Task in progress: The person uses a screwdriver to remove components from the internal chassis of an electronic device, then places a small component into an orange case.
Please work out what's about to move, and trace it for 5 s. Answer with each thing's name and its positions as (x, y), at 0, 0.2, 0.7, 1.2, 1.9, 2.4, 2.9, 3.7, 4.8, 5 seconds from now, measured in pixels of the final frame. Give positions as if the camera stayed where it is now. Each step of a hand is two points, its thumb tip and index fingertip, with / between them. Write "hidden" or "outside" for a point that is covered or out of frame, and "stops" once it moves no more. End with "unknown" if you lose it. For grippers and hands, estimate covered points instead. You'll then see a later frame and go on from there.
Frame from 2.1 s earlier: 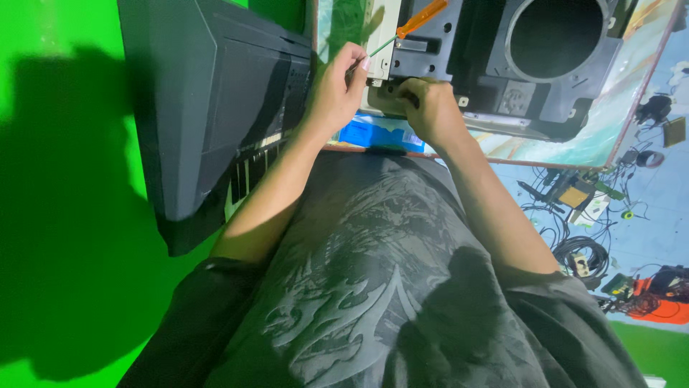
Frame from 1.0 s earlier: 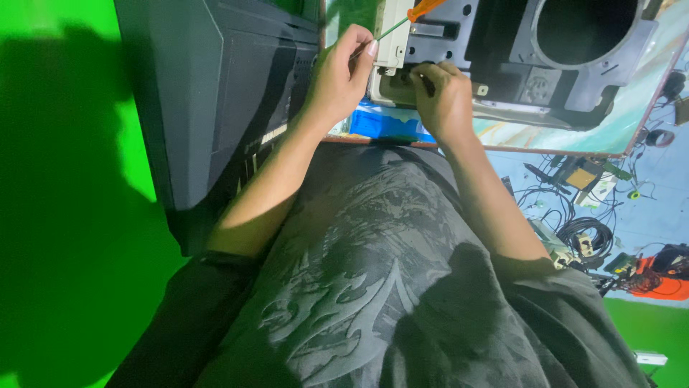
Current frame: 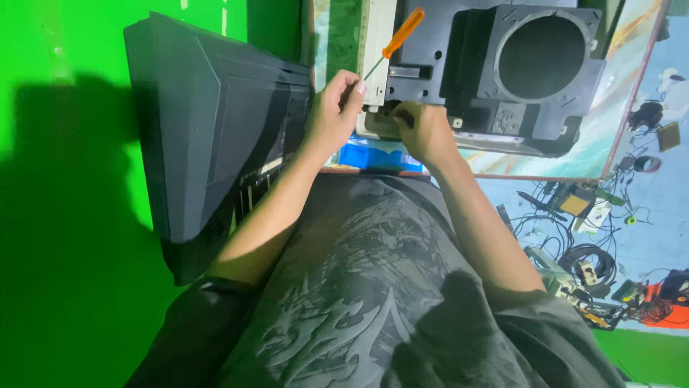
orange-handled screwdriver: (389, 52) (384, 51) (386, 56) (386, 53) (379, 56) (374, 53) (379, 49) (374, 49) (390, 62) (393, 66)
right hand: (400, 119)/(396, 111) (400, 114)/(397, 107) (389, 113)/(388, 109) (391, 113)/(387, 110) (388, 114)/(394, 112) (393, 123)/(382, 118) (390, 124)/(388, 120) (392, 119)/(392, 112) (386, 118)/(386, 110) (388, 115)/(388, 107)

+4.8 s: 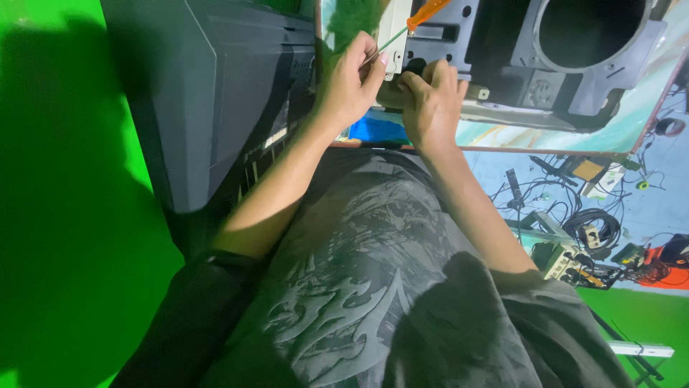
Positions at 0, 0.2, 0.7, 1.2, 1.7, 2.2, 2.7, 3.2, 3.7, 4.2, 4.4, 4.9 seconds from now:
orange-handled screwdriver: (412, 24) (416, 29) (418, 23) (405, 29) (401, 25) (398, 42) (411, 50) (409, 39) (408, 35) (416, 26) (414, 29) (407, 29)
left hand: (387, 57)/(375, 62) (390, 59)/(378, 63) (393, 55)/(381, 58) (382, 58)/(371, 62) (382, 57)/(370, 65) (383, 64)/(373, 80) (394, 69)/(383, 83) (396, 61)/(385, 77) (396, 57)/(383, 76) (399, 51)/(383, 73) (398, 52)/(381, 71) (390, 53)/(379, 70)
right hand: (404, 88)/(404, 80) (407, 85)/(406, 77) (407, 84)/(405, 77) (408, 82)/(410, 80) (406, 84)/(408, 78) (421, 93)/(419, 84) (415, 93)/(410, 92) (416, 96)/(413, 97) (416, 96)/(413, 99) (420, 88)/(416, 76) (415, 84)/(412, 74) (409, 79)/(427, 68)

